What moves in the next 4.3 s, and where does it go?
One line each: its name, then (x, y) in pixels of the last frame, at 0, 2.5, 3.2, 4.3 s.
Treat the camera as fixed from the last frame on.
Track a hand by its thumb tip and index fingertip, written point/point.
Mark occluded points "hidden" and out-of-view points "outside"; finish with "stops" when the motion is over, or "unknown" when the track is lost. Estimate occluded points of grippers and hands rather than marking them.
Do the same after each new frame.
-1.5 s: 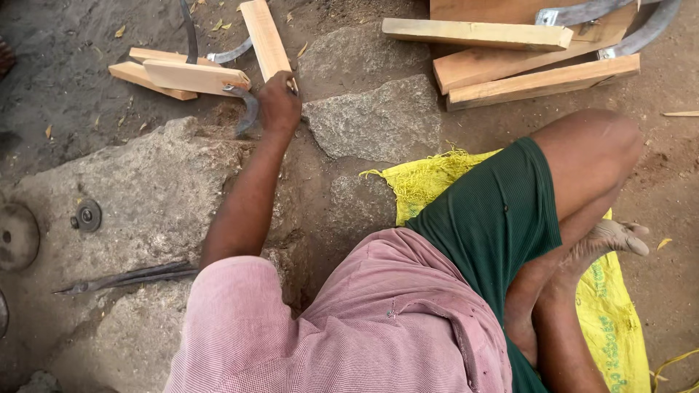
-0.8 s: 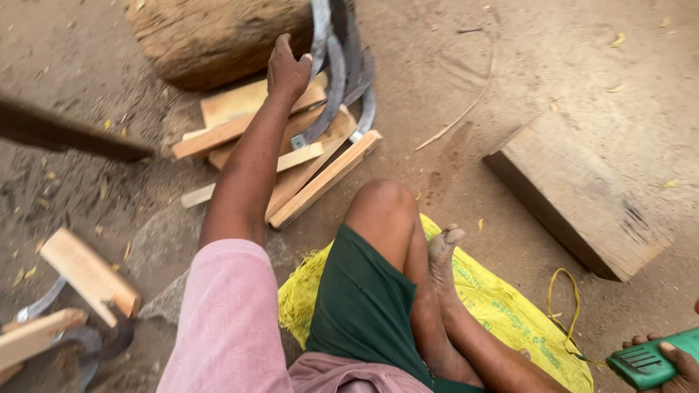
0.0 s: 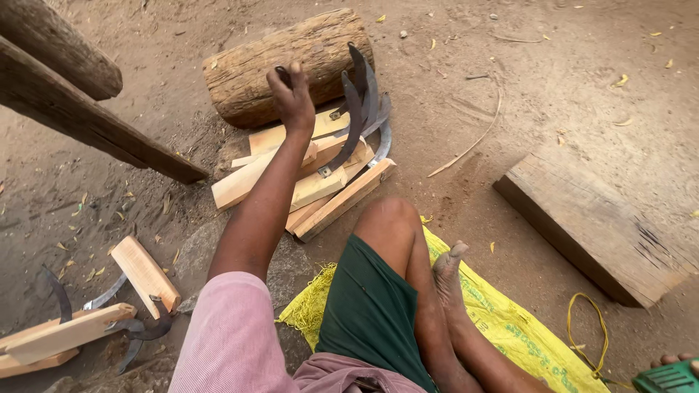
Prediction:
green angle grinder with orange disc: (672, 379) hidden (607, 244) outside
curved blade on wooden base: (258, 175) (609, 254) (669, 272) (643, 272)
left hand: (291, 64)/(294, 74) (633, 211)/(608, 218) (592, 182)/(567, 198) (565, 184)/(547, 197)

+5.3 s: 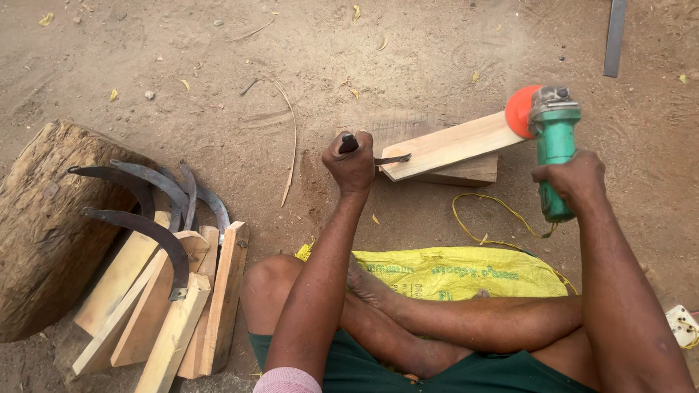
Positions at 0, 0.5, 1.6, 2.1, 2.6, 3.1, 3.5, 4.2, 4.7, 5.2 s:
green angle grinder with orange disc: (555, 142) (524, 164) (496, 183) (563, 138) (490, 144) (496, 180) (482, 138) (571, 155) (594, 165) (514, 155)
curved blade on wooden base: (450, 146) (440, 149) (475, 131) (479, 140) (457, 132) (451, 135) (455, 140) (453, 125) (472, 142) (465, 134)
left hand: (359, 134)/(358, 154) (361, 135)/(361, 156) (376, 126)/(380, 143) (376, 130)/(377, 148) (371, 125)/(370, 142) (368, 126)/(367, 146) (367, 131)/(367, 151) (341, 138)/(374, 154) (384, 200)/(388, 201) (409, 197)/(413, 205)
right hand: (532, 178)/(553, 167) (513, 204)/(535, 190) (498, 230)/(514, 211) (546, 172)/(573, 158) (483, 187)/(506, 170) (495, 219)/(512, 196) (481, 177)/(502, 161) (549, 184)/(556, 175) (572, 197)/(581, 187) (509, 196)/(525, 171)

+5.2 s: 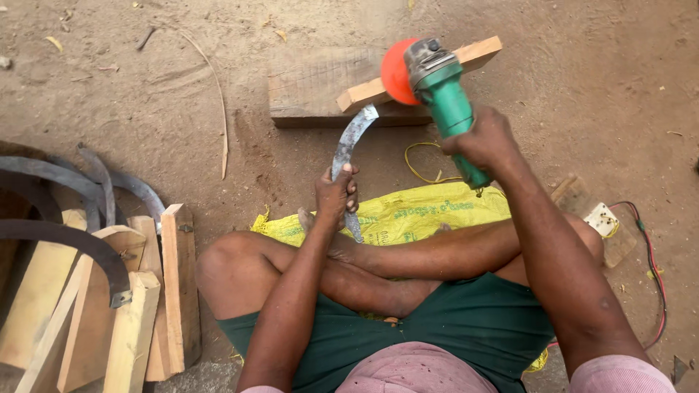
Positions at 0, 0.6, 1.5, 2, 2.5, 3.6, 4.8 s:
green angle grinder with orange disc: (446, 100) (461, 79) (392, 125) (477, 93) (517, 95) (441, 100) (508, 89)
curved blade on wooden base: (393, 83) (403, 79) (415, 77) (386, 91) (399, 84) (393, 95) (415, 78)
left hand: (347, 163)/(353, 170) (349, 166)/(353, 174) (345, 171)/(346, 180) (342, 175)/(345, 184) (340, 175)/(341, 182) (346, 175)/(347, 177) (308, 139)/(293, 109)
right hand: (446, 146)/(458, 116) (455, 130)/(478, 97) (405, 165)/(418, 135) (472, 140)/(492, 116) (508, 122)/(509, 107) (445, 150)/(460, 119) (494, 120)/(497, 105)

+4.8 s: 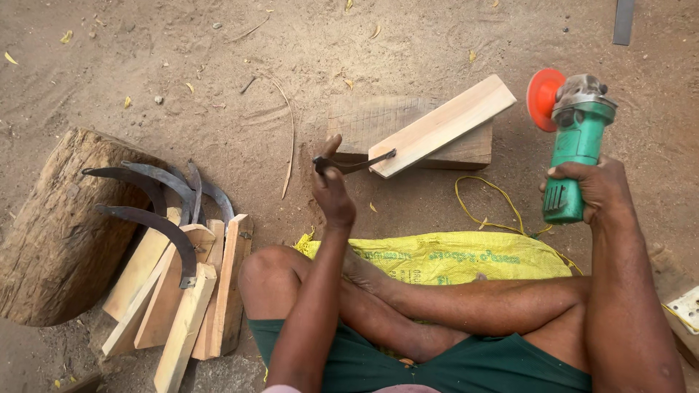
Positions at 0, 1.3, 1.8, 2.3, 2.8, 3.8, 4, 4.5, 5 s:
green angle grinder with orange disc: (576, 142) (516, 135) (569, 111) (464, 187) (591, 128) (583, 161) (588, 162) (587, 158) (565, 166)
curved blade on wooden base: (440, 126) (440, 143) (445, 145) (451, 127) (436, 140) (418, 114) (413, 101) (410, 115) (426, 144)
left hand: (327, 173)/(327, 146) (305, 121)/(313, 126) (304, 114)/(313, 117) (303, 111)/(316, 115) (295, 115)/(309, 119) (343, 163)/(336, 159) (344, 150)/(331, 159) (343, 168)/(333, 171) (341, 161)/(332, 171)
right hand: (555, 174)/(564, 159) (517, 194)/(547, 164) (560, 161)/(590, 125) (479, 233)/(488, 196) (581, 169)/(599, 159) (551, 198)/(562, 183) (557, 196)/(567, 182) (556, 194)/(565, 182) (540, 200)/(550, 186)

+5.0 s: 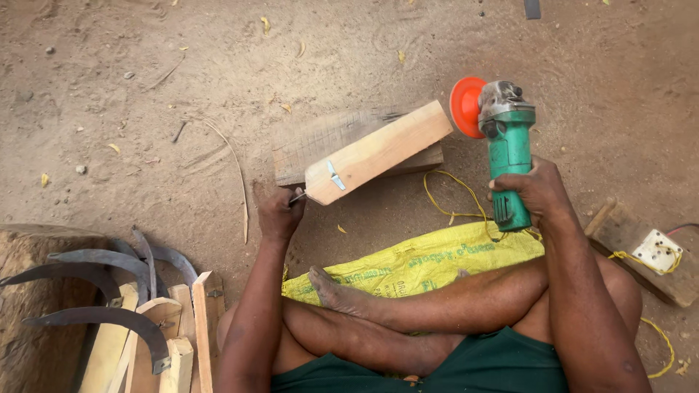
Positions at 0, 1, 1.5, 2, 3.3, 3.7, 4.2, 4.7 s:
green angle grinder with orange disc: (509, 147) (426, 175) (423, 166) (455, 124) (428, 147) (429, 132) (495, 131) (459, 167)
curved blade on wooden base: (377, 152) (362, 148) (359, 153) (370, 151) (363, 149) (366, 150) (372, 143) (372, 129)
left hand: (299, 190)/(293, 202) (304, 187)/(297, 196) (301, 189)/(296, 196) (301, 197)/(295, 202) (302, 190)/(298, 197) (302, 189)/(298, 202) (301, 189)/(297, 202) (313, 190)/(308, 195)
right hand: (495, 184)/(501, 167) (438, 221)/(447, 196) (432, 207)/(440, 187) (452, 165)/(463, 146) (437, 191)/(446, 165) (431, 179)/(450, 150) (498, 165)/(501, 148) (458, 208)/(460, 188)

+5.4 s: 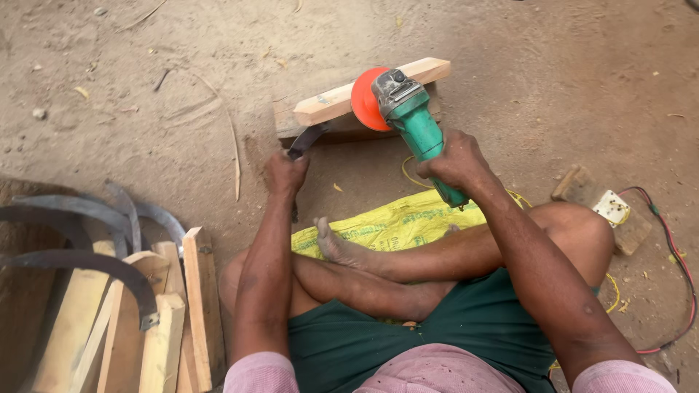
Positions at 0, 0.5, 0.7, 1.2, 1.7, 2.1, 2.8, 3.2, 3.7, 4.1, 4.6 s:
green angle grinder with orange disc: (416, 128) (493, 99) (493, 127) (493, 118) (442, 104) (394, 131) (498, 122) (501, 120) (466, 116) (448, 129) (471, 98)
curved blade on wooden base: (349, 98) (354, 92) (358, 94) (367, 115) (374, 140) (378, 125) (379, 116) (392, 95) (392, 110) (398, 111) (406, 113)
left hand: (303, 158)/(297, 162) (293, 160)/(289, 170) (292, 157)/(288, 164) (289, 150)/(284, 168) (302, 160)/(297, 174) (301, 157)/(298, 169) (303, 155)/(295, 167) (296, 133)/(296, 148) (311, 125)/(315, 144) stops
right hand: (420, 172)/(433, 146) (483, 140)/(489, 125) (486, 159)/(486, 145) (490, 152)/(491, 136) (460, 143)/(456, 124) (427, 171)/(423, 146) (493, 152)/(494, 138) (495, 164)/(497, 142) (492, 177)/(501, 133) (487, 186)/(494, 140) (502, 158)/(513, 113)

